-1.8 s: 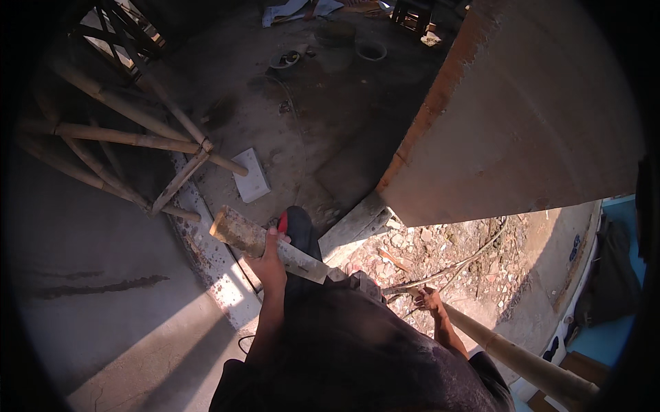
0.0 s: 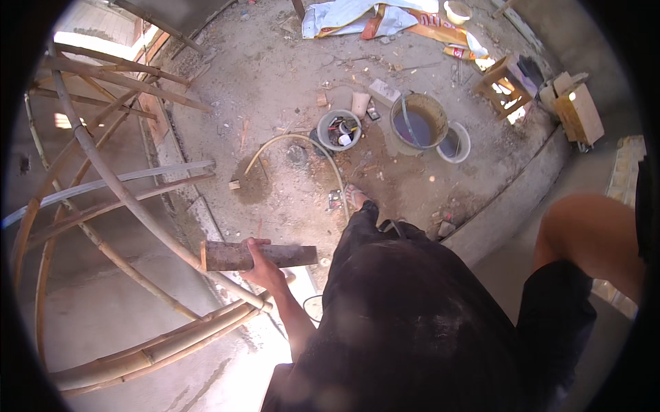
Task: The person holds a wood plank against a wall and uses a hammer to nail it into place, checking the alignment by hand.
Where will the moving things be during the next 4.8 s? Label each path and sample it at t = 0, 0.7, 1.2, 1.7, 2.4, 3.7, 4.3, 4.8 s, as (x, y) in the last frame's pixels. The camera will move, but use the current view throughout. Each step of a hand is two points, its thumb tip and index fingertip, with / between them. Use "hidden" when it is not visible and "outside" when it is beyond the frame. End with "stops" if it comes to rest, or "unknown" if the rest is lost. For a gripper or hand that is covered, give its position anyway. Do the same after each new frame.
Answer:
short wood plank: (260, 256) (243, 171) (228, 119) (183, 75) (178, 18) outside outside outside
left hand: (250, 238)/(248, 238) (245, 150)/(247, 161) (232, 105)/(232, 116) (188, 66)/(187, 73) (181, 11)/(181, 15) outside outside outside

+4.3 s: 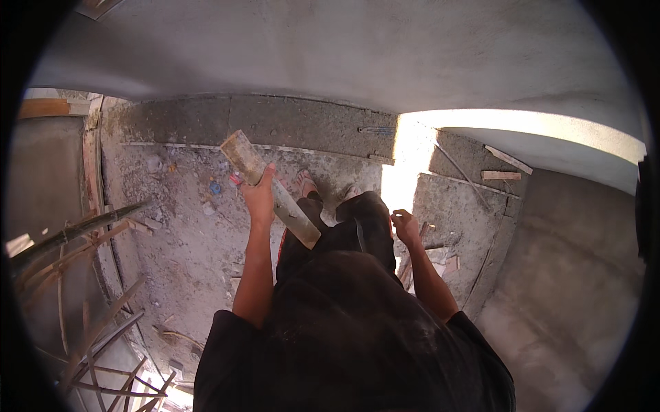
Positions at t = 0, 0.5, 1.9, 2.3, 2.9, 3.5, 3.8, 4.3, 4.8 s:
short wood plank: (270, 190) (306, 236) (263, 271) (283, 330) (284, 350) (304, 343) (295, 361) (287, 354) (294, 375)
metal pincers with blue handle: (375, 130) (375, 130) (319, 115) (248, 162) (263, 346) outside outside (297, 385) (282, 280)
left hand: (271, 164)/(270, 170) (300, 216)/(303, 221) (241, 267)/(248, 264) (265, 335)/(267, 326) (266, 360)/(267, 350) (283, 356)/(284, 343) (273, 373)/(280, 357) (270, 367)/(271, 349) (280, 390)/(278, 374)
right hand: (392, 215)/(394, 213) (376, 154)/(379, 152) (350, 147)/(355, 141) (306, 262)/(278, 227) (316, 390)/(310, 360) outside outside (317, 398)/(308, 391) (331, 282)/(321, 281)

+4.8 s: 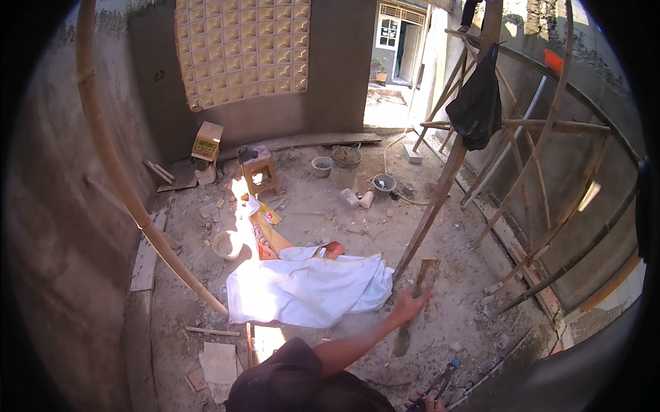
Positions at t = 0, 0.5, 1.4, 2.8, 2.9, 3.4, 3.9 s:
short wood plank: (414, 306) (394, 276) (411, 305) (455, 308) (462, 301) (473, 260) (475, 218)
metal pincers with blue handle: (443, 381) (412, 357) (407, 363) (459, 331) (468, 331) (485, 310) (482, 251)
left hand: (432, 291)/(424, 297) (407, 261)/(406, 269) (426, 304)/(421, 309) (468, 291)/(466, 300) (476, 285)/(472, 293) (482, 257)/(477, 261) (483, 216)/(479, 217)
right hand: (414, 405)/(418, 399) (410, 367)/(405, 367) (400, 366)/(400, 370) (457, 338)/(451, 341) (467, 335)/(462, 338) (482, 306)/(479, 314) (482, 254)/(480, 262)

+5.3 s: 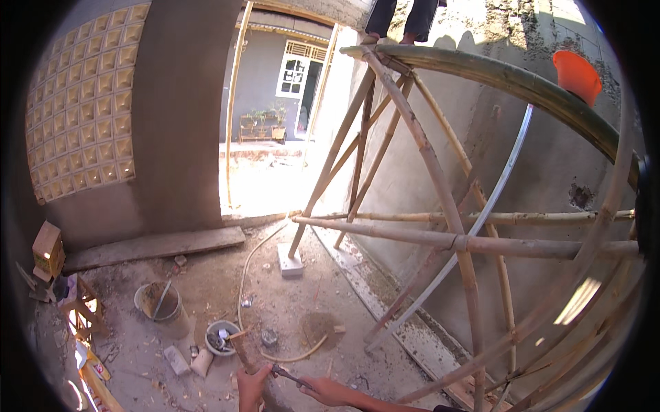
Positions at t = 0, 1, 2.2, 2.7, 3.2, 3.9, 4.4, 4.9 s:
short wood plank: (251, 371) hidden (235, 155) (242, 138) (242, 144) (232, 138) (221, 140) (198, 138)
metal pincers with blue handle: (296, 380) hidden hidden (306, 199) (299, 187) (271, 172) (257, 164) hidden
left hand: (269, 365)/(264, 360) (223, 252)/(222, 248) (240, 156)/(239, 155) (246, 138)/(245, 138) (244, 144)/(243, 144) (233, 136)/(232, 137) (220, 137)/(220, 141) (197, 135)/(197, 138)
right hand: (300, 391)/(298, 386) (318, 283)/(321, 289) (292, 245)/(297, 250) (303, 199)/(304, 200) (296, 188)/(297, 188) (284, 180)/(286, 183) (259, 163)/(260, 163) (229, 156)/(230, 155)

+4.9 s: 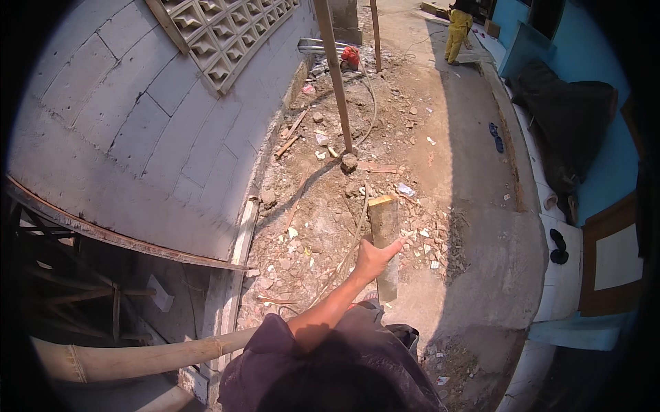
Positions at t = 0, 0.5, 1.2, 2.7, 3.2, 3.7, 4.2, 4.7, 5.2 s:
short wood plank: (386, 247) (419, 163) (400, 84) (402, 106) (366, 112) (270, 119) (233, 100) (218, 105) (224, 117)
metal pincers with blue handle: hidden hidden (485, 123) (383, 62) (353, 79) (252, 96) (228, 70) (254, 72) (272, 88)
left hand: (400, 242)/(396, 242) (427, 152)/(423, 154) (403, 77)/(399, 80) (395, 102)/(393, 107) (365, 104)/(358, 107) (266, 116)/(261, 120) (237, 92)/(232, 101) (216, 97)/(218, 104) (212, 114)/(223, 120)
right hand: (425, 362)/(422, 366) (477, 276)/(477, 281) (484, 129)/(485, 134) (383, 83)/(385, 83) (363, 95)/(365, 97) (270, 103)/(271, 107) (237, 88)/(242, 89) (260, 90)/(262, 91) (276, 103)/(280, 103)

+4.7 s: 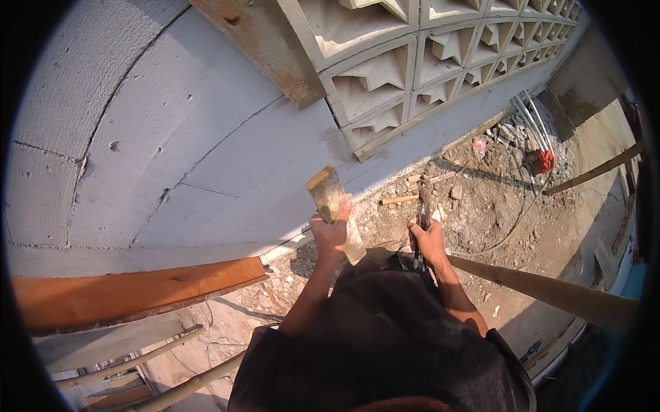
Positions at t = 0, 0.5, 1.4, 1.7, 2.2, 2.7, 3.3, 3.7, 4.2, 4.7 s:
short wood plank: (336, 213) (333, 231) (371, 214) (372, 211) (369, 200) (364, 209) (390, 207) (382, 204) (388, 210) (382, 211)
metal pincers with blue handle: (423, 218) (428, 216) (400, 217) (397, 213) (396, 213) (402, 216) stops
left hand: (343, 201)/(342, 200) (320, 218)/(332, 224) (369, 204)/(371, 209) (368, 203)/(371, 207) (357, 195)/(369, 194) (353, 200)/(367, 206) (385, 188)/(388, 197) (377, 186)/(387, 193) (378, 197)/(393, 196) (382, 200)/(386, 202)
right hand: (409, 223)/(410, 227) (416, 221)/(419, 230) (406, 228)/(408, 225) (405, 222)/(406, 218) (400, 219)/(402, 213) (400, 198)/(402, 197) (400, 207)/(397, 209) (405, 211)/(405, 212) (402, 224)/(405, 217) (409, 191)/(408, 197)

